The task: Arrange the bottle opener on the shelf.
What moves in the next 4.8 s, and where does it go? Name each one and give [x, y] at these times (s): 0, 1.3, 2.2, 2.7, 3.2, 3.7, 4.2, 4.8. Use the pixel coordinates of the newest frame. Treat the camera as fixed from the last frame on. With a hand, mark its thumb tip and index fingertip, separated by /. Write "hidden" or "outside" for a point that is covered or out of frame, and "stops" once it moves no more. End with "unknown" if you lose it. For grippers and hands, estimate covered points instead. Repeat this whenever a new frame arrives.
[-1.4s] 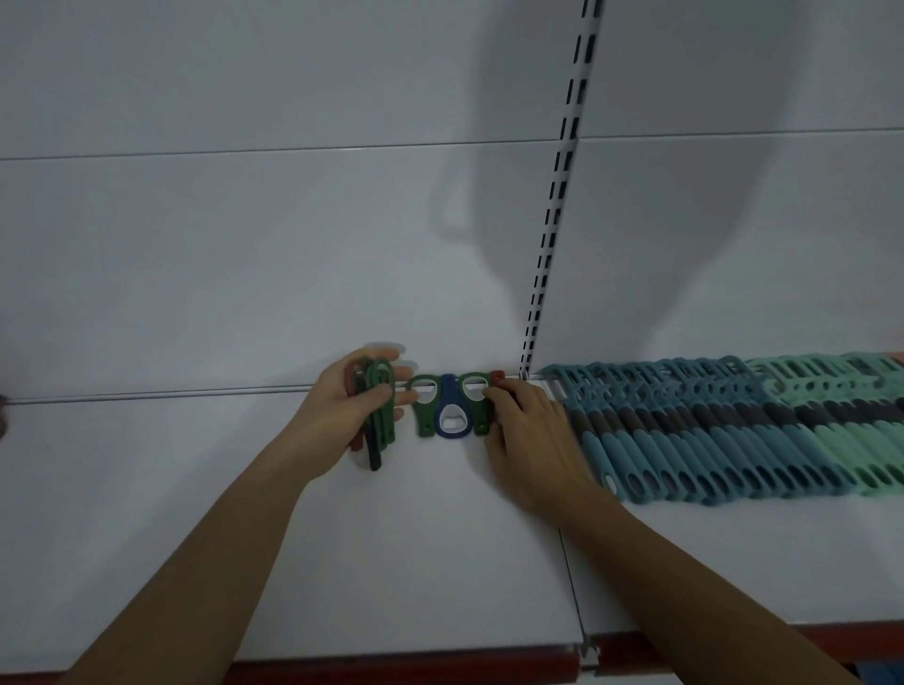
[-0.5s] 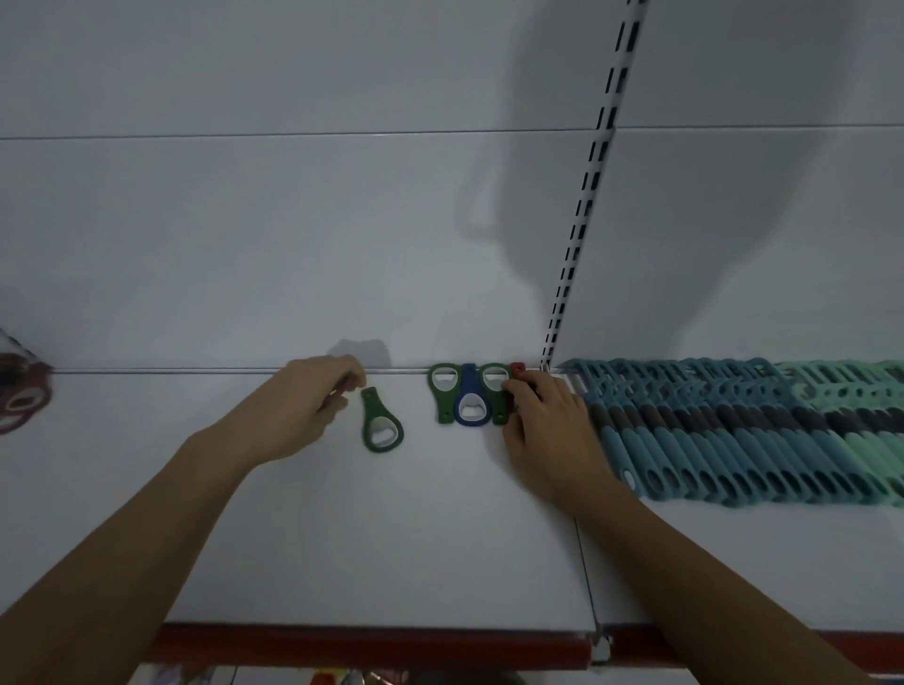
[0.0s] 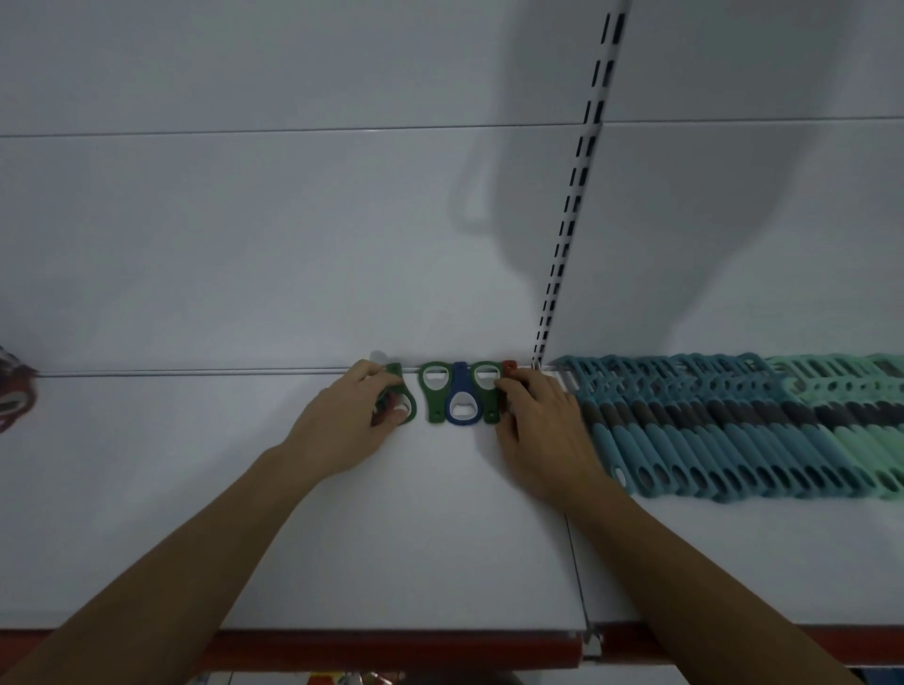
green bottle opener: hidden [365, 390] [381, 390] [383, 382] stops
black bottle opener: hidden [318, 437] [314, 420] [312, 411] [330, 363] [352, 405] stops
red bottle opener: hidden hidden hidden hidden [286, 355] [309, 385] [329, 412] [303, 390]
left hand: [404, 408]/[399, 380] [372, 372]/[365, 369] [381, 423]/[382, 383] [332, 388]/[358, 347] [328, 359]/[325, 352] [325, 396]/[334, 383] [354, 426]/[360, 388] [309, 380]/[325, 359]
right hand: [509, 414]/[502, 382] [516, 407]/[507, 382] [513, 405]/[506, 381] [514, 406]/[506, 383] [514, 406]/[505, 386] [513, 408]/[506, 387] [515, 407]/[505, 387] [483, 394]/[470, 364]

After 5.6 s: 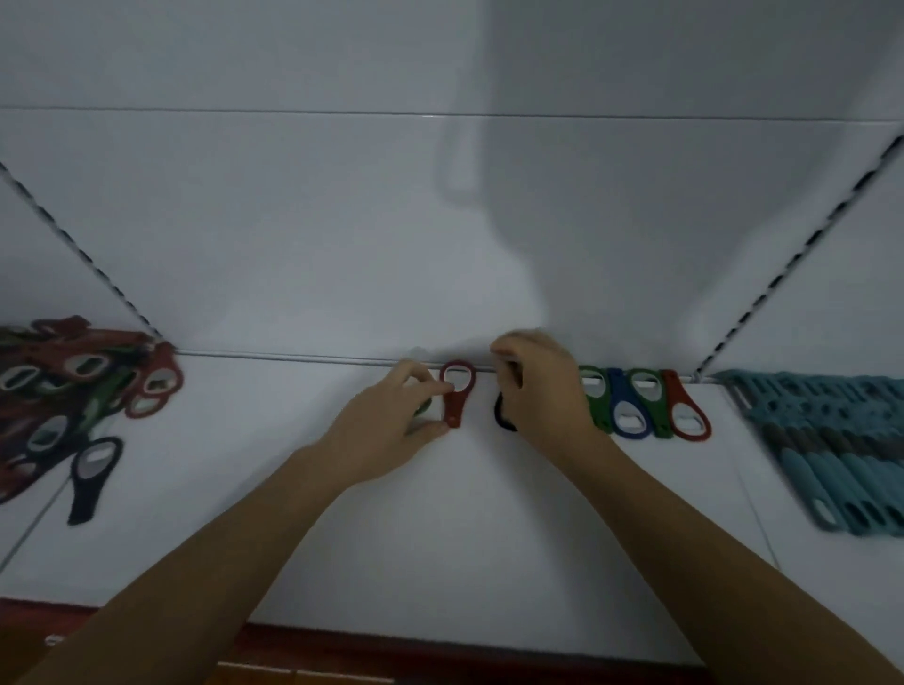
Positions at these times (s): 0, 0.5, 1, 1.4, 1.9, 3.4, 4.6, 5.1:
red bottle opener: [456, 391] [486, 390] stops
green bottle opener: [421, 405] [463, 406] [433, 378] [433, 406] [455, 398] hidden hidden [460, 401]
green bottle opener: hidden hidden hidden hidden hidden hidden [39, 319] [33, 302]
left hand: [445, 425]/[450, 386] [490, 423]/[490, 384] [433, 361]/[458, 347] [431, 442]/[441, 409] [452, 418]/[459, 391] outside outside outside/[85, 297]
right hand: [507, 367]/[499, 359] [537, 400]/[533, 386] [539, 397]/[537, 381] [541, 396]/[539, 384] [536, 400]/[535, 386] [71, 406]/[93, 348] [65, 320]/[63, 318] [31, 336]/[47, 329]

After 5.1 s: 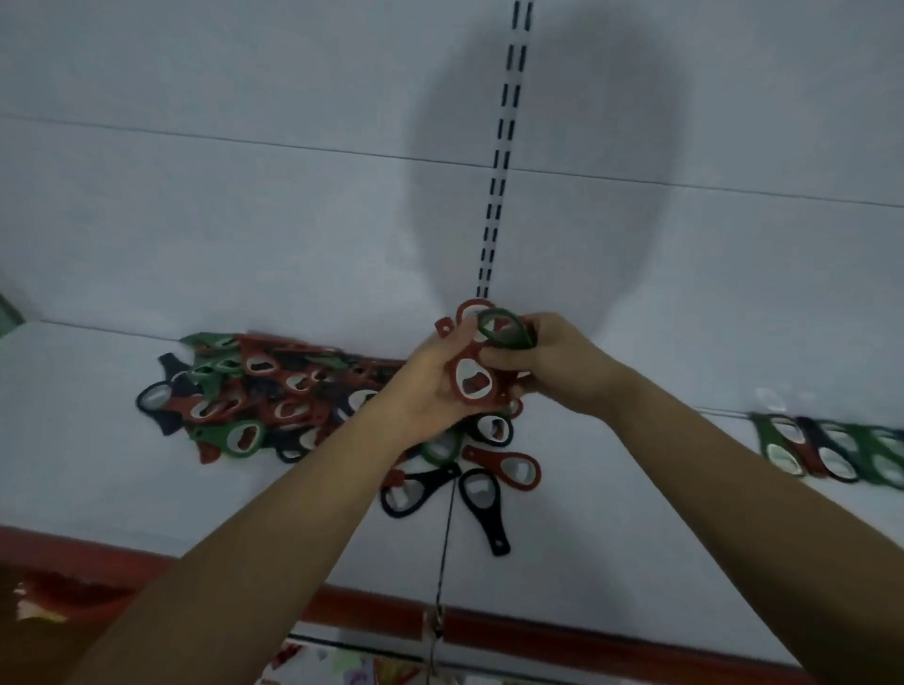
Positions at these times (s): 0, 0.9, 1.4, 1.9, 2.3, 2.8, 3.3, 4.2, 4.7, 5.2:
red bottle opener: [473, 379] [735, 426] [729, 437] [739, 437] stops
green bottle opener: [504, 329] [671, 385] [695, 396] [719, 406] [737, 415] [720, 460] [718, 437] stops
red bottle opener: hidden hidden hidden hidden [693, 396] [685, 435] [695, 451] [692, 393] [687, 433] [694, 428]
red bottle opener: hidden hidden hidden hidden hidden hidden hidden [672, 383] [657, 430] [677, 459]
left hand: [482, 317]/[506, 327] [687, 380]/[689, 359] [762, 462]/[738, 431] [753, 454]/[750, 418] [723, 413]/[726, 392] [675, 436]/[716, 420] [716, 461]/[711, 420] [692, 390]/[714, 379] [657, 434]/[693, 416] [705, 471]/[699, 431]
right hand: [482, 359]/[478, 353] [753, 407]/[751, 402] [804, 443]/[795, 427] [810, 440]/[793, 430] [805, 441]/[790, 429] [806, 443]/[792, 431] [807, 442]/[794, 430] [802, 442]/[791, 430] [803, 443]/[791, 431] [798, 459]/[780, 434]

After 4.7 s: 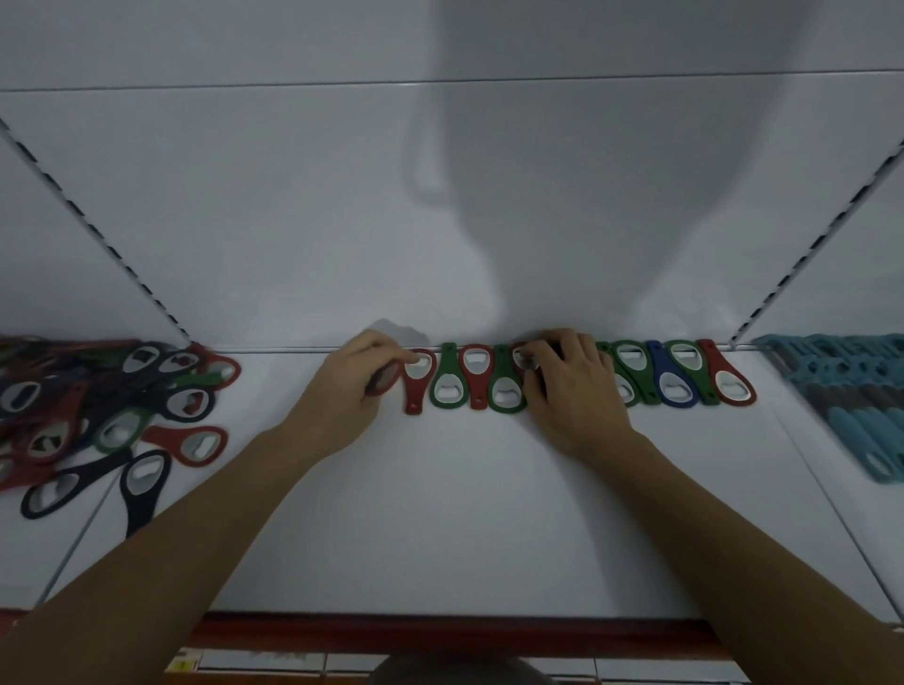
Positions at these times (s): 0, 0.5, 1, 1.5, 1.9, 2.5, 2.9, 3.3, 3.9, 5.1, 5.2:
red bottle opener: [383, 379] [399, 406] [400, 407] [391, 369] [385, 379] [390, 382] [393, 382] [396, 367] stops
left hand: [376, 383]/[409, 358] [412, 417]/[421, 374] [417, 409]/[425, 371] [369, 369]/[390, 360] [339, 393]/[372, 372] [383, 407]/[392, 373] [374, 391]/[386, 365] [213, 459]/[207, 394] [47, 479]/[54, 412] outside outside
right hand: [534, 371]/[531, 358] [510, 390]/[512, 365] [507, 391]/[510, 360] [513, 377]/[520, 347] [522, 373]/[526, 347] [527, 376]/[531, 355] [522, 372]/[526, 346] [294, 409]/[281, 382] [146, 417]/[141, 361] [5, 374]/[9, 349] [4, 364]/[6, 334]

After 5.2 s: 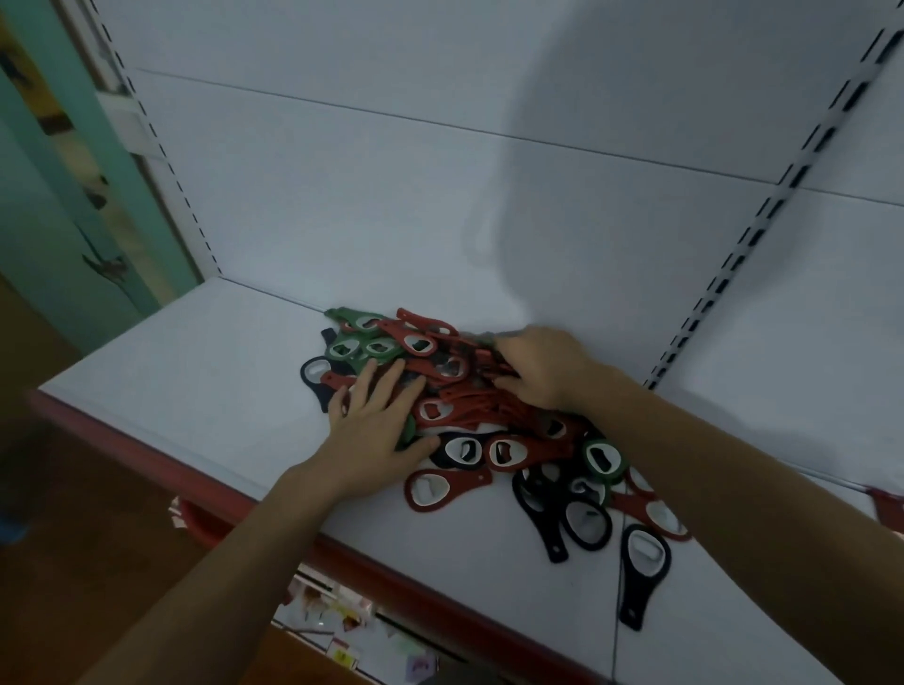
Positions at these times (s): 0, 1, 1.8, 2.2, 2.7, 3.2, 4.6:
black bottle opener: hidden [734, 351] outside outside outside [869, 410] [849, 522]
blue bottle opener: hidden [738, 463] outside outside outside [869, 544] outside
bunch of red and black bottle openers: [494, 362] [670, 371] outside outside [803, 494] [803, 493] [828, 511]
left hand: [441, 435]/[423, 374] [566, 353]/[594, 356] [897, 463]/[891, 430] outside [807, 462]/[821, 462] [872, 475]/[842, 471] [887, 511]/[863, 490]
right hand: [493, 377]/[488, 347] [666, 371]/[667, 362] outside/[900, 434] [892, 505]/[870, 474] [870, 457]/[896, 442] [858, 385]/[848, 412] outside

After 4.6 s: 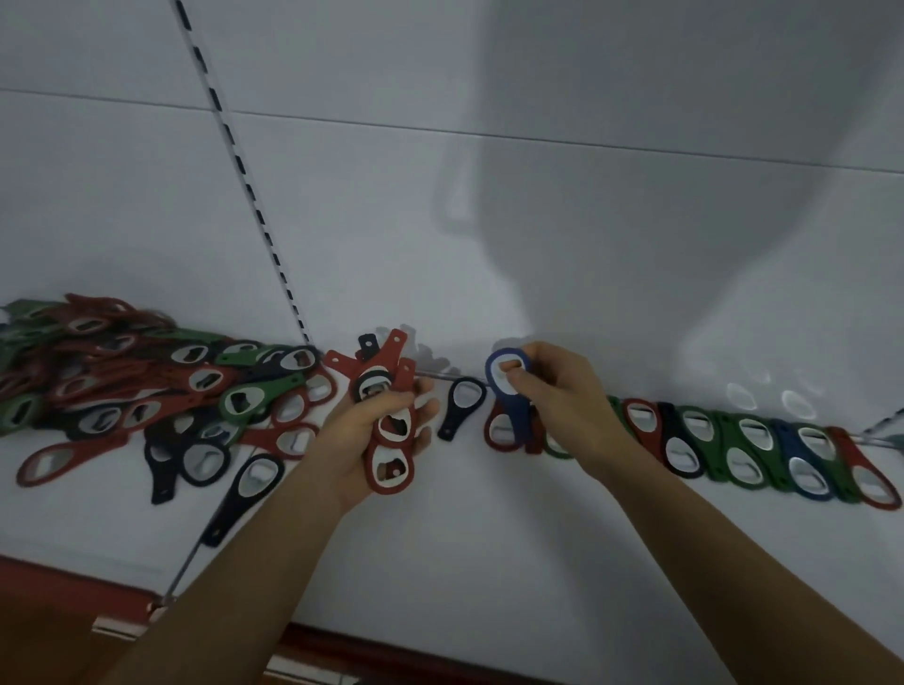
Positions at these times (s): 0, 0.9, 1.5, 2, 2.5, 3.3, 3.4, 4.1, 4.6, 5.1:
black bottle opener: [460, 405] [460, 405] [460, 405] [460, 405] [460, 405] [421, 406] [422, 402] [404, 403] [404, 403] hidden
blue bottle opener: [510, 387] [417, 382] [379, 402] [333, 390] [325, 386] hidden hidden hidden hidden [314, 408]
red bottle opener: hidden [381, 591] [381, 591] [375, 585] [408, 414] [409, 406] [413, 410] [447, 420] stops
black bottle opener: hidden [356, 451] [349, 466] [325, 449] [320, 449] [357, 480] stops
red bottle opener: hidden hidden hidden hidden hidden hidden hidden [469, 415] [443, 384] [414, 376]
bunch of red and black bottle openers: [383, 407] [325, 388] [340, 390] [311, 366] [307, 352] [377, 381] [395, 397] [440, 414] [414, 391] [319, 364]
left hand: [420, 396]/[430, 383] [349, 386]/[372, 354] [376, 377]/[399, 388] [350, 372]/[369, 339] [355, 370]/[357, 355] [382, 404]/[384, 386] [401, 419]/[406, 395] [451, 436]/[455, 406] [432, 417]/[416, 402] [349, 363]/[366, 367]
right hand: [509, 367]/[503, 367] [432, 364]/[426, 351] [402, 379]/[394, 367] [337, 577]/[351, 528] [402, 377]/[410, 373] [450, 409]/[448, 390] [456, 418]/[453, 397] [526, 403]/[510, 388] [457, 393]/[448, 374] [423, 381]/[413, 367]

